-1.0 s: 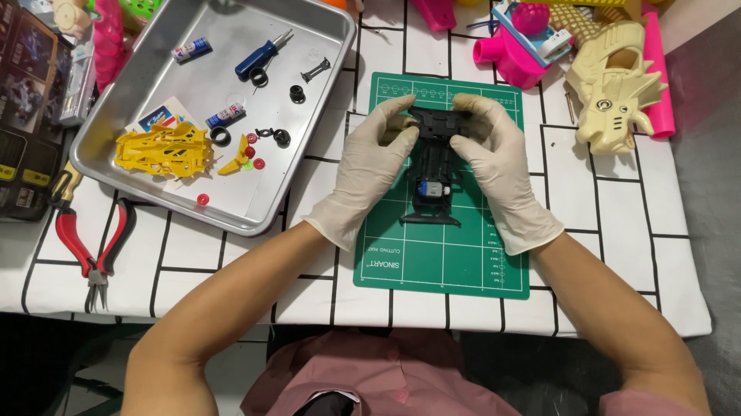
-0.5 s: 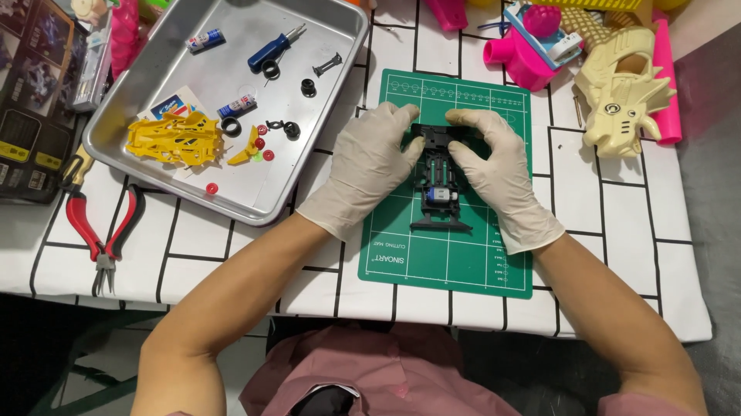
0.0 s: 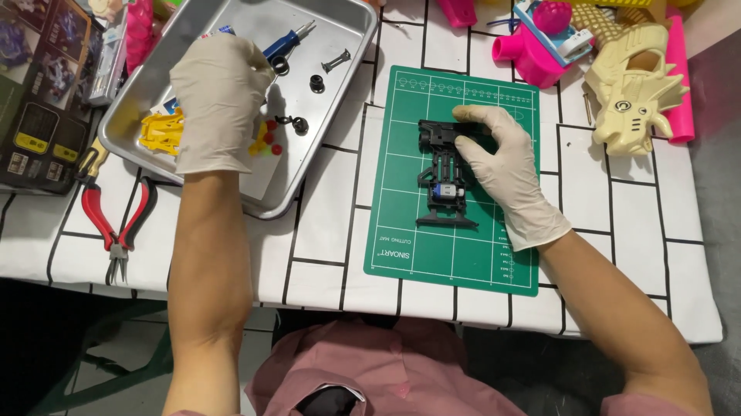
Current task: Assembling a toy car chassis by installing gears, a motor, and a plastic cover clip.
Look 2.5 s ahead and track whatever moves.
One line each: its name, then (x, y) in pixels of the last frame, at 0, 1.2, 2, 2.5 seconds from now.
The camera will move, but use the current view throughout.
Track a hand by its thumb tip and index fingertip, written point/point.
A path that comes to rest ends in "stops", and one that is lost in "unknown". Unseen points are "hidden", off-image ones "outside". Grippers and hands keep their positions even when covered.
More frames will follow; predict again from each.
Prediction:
thin metal axle rod: hidden (319, 59) (457, 135) (477, 127)
left hand: (259, 70)/(264, 71) (292, 74)/(289, 66) (424, 106)/(419, 96) (308, 85)/(312, 71)
right hand: (462, 140)/(458, 112) (463, 139)/(457, 113) (472, 131)/(473, 126) (497, 109)/(503, 105)

